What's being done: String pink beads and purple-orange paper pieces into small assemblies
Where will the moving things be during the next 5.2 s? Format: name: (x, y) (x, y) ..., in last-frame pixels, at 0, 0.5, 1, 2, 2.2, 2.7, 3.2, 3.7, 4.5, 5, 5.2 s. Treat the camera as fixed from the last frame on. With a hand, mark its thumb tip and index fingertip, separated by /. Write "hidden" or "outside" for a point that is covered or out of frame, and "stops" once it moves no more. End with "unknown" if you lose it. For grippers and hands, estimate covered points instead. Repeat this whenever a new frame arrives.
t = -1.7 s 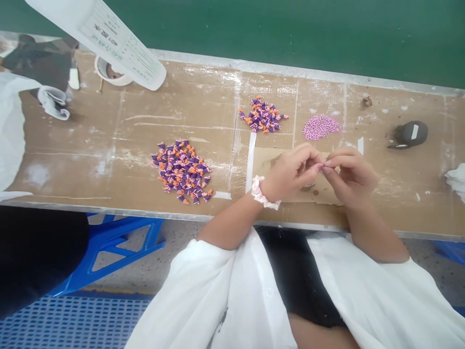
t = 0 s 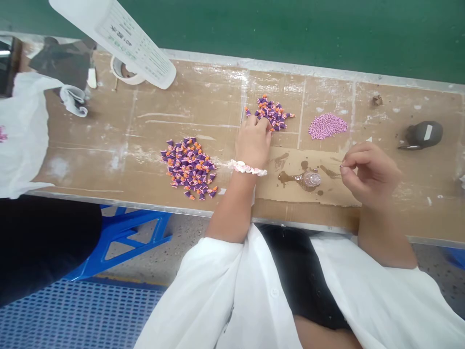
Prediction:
thin metal pin: (341, 166) (325, 171) (319, 177) (338, 171) (337, 173) (342, 171) hidden hidden hidden (342, 170) (339, 169)
purple-orange paper piece: hidden hidden (300, 134) (330, 170) (330, 171) (288, 127) hidden hidden hidden hidden hidden
purple-orange paper piece: hidden hidden hidden hidden hidden hidden hidden hidden (311, 126) (320, 146) (321, 152)
left hand: (267, 132)/(271, 132) (271, 135)/(275, 133) (296, 137)/(297, 139) (335, 166)/(329, 170) (335, 168)/(327, 173) (289, 125)/(283, 130) (228, 159)/(231, 154) (210, 166)/(214, 165) (314, 127)/(312, 125) (331, 151)/(325, 144) (336, 155)/(326, 156)
right hand: (341, 167)/(344, 173) (328, 173)/(329, 177) (322, 179)/(326, 186) (339, 171)/(343, 176) (337, 175)/(343, 179) (342, 171)/(346, 178) (348, 172)/(357, 173) (347, 167)/(358, 173) (356, 166)/(362, 175) (342, 170)/(349, 175) (340, 169)/(346, 175)

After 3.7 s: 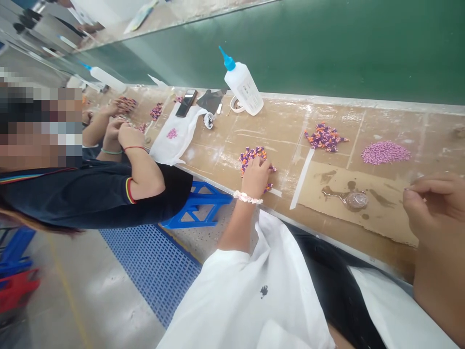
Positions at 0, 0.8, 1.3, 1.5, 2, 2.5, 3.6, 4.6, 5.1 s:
thin metal pin: hidden hidden (391, 190) (388, 189) (381, 189) (378, 188) hidden (380, 179) (386, 178)
purple-orange paper piece: hidden (362, 147) (368, 164) (369, 170) (378, 184) (374, 185) (337, 145) (375, 177) (381, 177)
left hand: (269, 168)/(271, 169) (365, 148)/(363, 147) (379, 169)/(375, 164) (383, 173)/(375, 175) (389, 180)/(380, 187) (388, 180)/(374, 187) (339, 146)/(344, 144) (386, 176)/(375, 183) (386, 177)/(381, 183)
right hand: (398, 189)/(410, 196) (408, 189)/(413, 196) (392, 191)/(398, 195) (389, 190)/(395, 195) (382, 189)/(385, 193) (380, 190)/(378, 196) (388, 163)/(388, 166) (380, 180)/(379, 180) (383, 181)/(388, 181)

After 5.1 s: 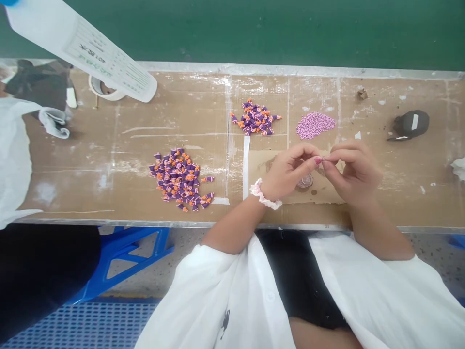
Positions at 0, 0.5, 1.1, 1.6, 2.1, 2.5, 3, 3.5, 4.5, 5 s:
thin metal pin: (323, 159) (325, 164) (310, 178) (313, 175) hidden hidden hidden (331, 161) (327, 170) (322, 173)
purple-orange paper piece: (319, 159) (322, 164) (304, 144) (300, 141) hidden hidden hidden hidden hidden hidden
purple-orange paper piece: hidden hidden hidden hidden hidden hidden (208, 178) (312, 158) (323, 172) (318, 174)
left hand: (324, 160)/(321, 164) (323, 167)/(324, 169) (307, 144)/(306, 152) (302, 140)/(303, 147) (207, 187)/(207, 188) (209, 199)/(210, 197) (209, 184)/(214, 183) (320, 160)/(304, 158) (327, 168)/(317, 172) (324, 171)/(312, 174)
right hand: (322, 161)/(326, 163) (327, 165)/(331, 169) (317, 180)/(319, 188) (318, 178)/(322, 184) (318, 178)/(323, 183) (320, 176)/(325, 184) (322, 171)/(326, 178) (332, 171)/(339, 175) (327, 174)/(332, 181) (324, 175)/(328, 182)

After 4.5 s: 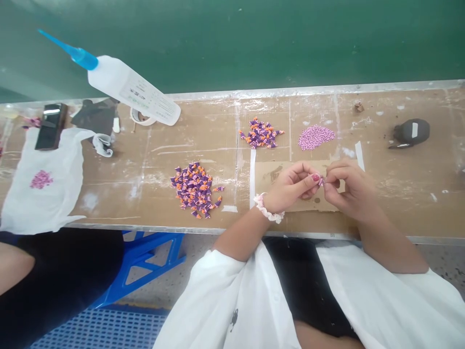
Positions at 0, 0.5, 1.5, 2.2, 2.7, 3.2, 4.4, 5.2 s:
purple-orange paper piece: (320, 180) (316, 182) (269, 142) (276, 146) hidden hidden hidden hidden
left hand: (322, 176)/(315, 180) (320, 179)/(311, 182) (267, 142)/(266, 139) (275, 147)/(275, 145) (288, 160)/(297, 155) (304, 149)/(300, 154) (312, 139)/(311, 146) (315, 148)/(312, 154)
right hand: (325, 182)/(329, 188) (322, 183)/(325, 189) (329, 155)/(325, 142) (322, 154)/(317, 152) (320, 154)/(314, 154) (319, 153)/(312, 154) (323, 149)/(316, 153) (327, 147)/(320, 150)

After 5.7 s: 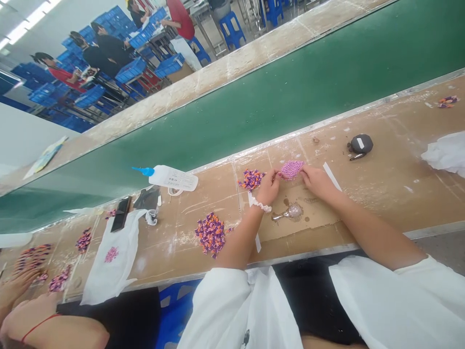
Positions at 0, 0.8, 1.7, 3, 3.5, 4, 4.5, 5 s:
purple-orange paper piece: hidden (240, 189) (258, 192) (281, 208) stops
left hand: (281, 172)/(285, 178) (239, 188)/(246, 189) (255, 191)/(261, 193) (280, 206)/(285, 209) (281, 206)/(286, 209) (283, 207)/(288, 209) (281, 205)/(287, 207) (283, 209)/(286, 208)
right hand: (302, 173)/(299, 175) (306, 183)/(298, 188) (297, 176)/(297, 177) (286, 206)/(282, 204) (286, 206)/(282, 207) (286, 207)/(287, 209) (286, 208)/(282, 209) (286, 208)/(282, 207)

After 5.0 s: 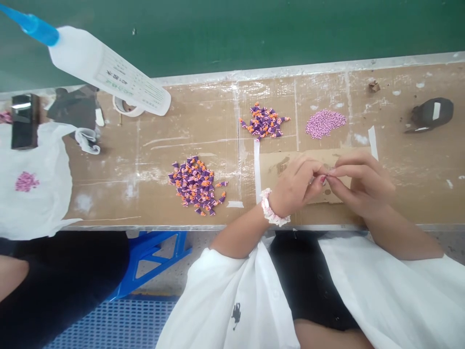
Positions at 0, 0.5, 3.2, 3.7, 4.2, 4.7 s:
left hand: (325, 179)/(326, 179) (323, 182)/(329, 178) (308, 143)/(302, 144) (295, 136)/(293, 145) (299, 135)/(298, 150) (310, 141)/(303, 152)

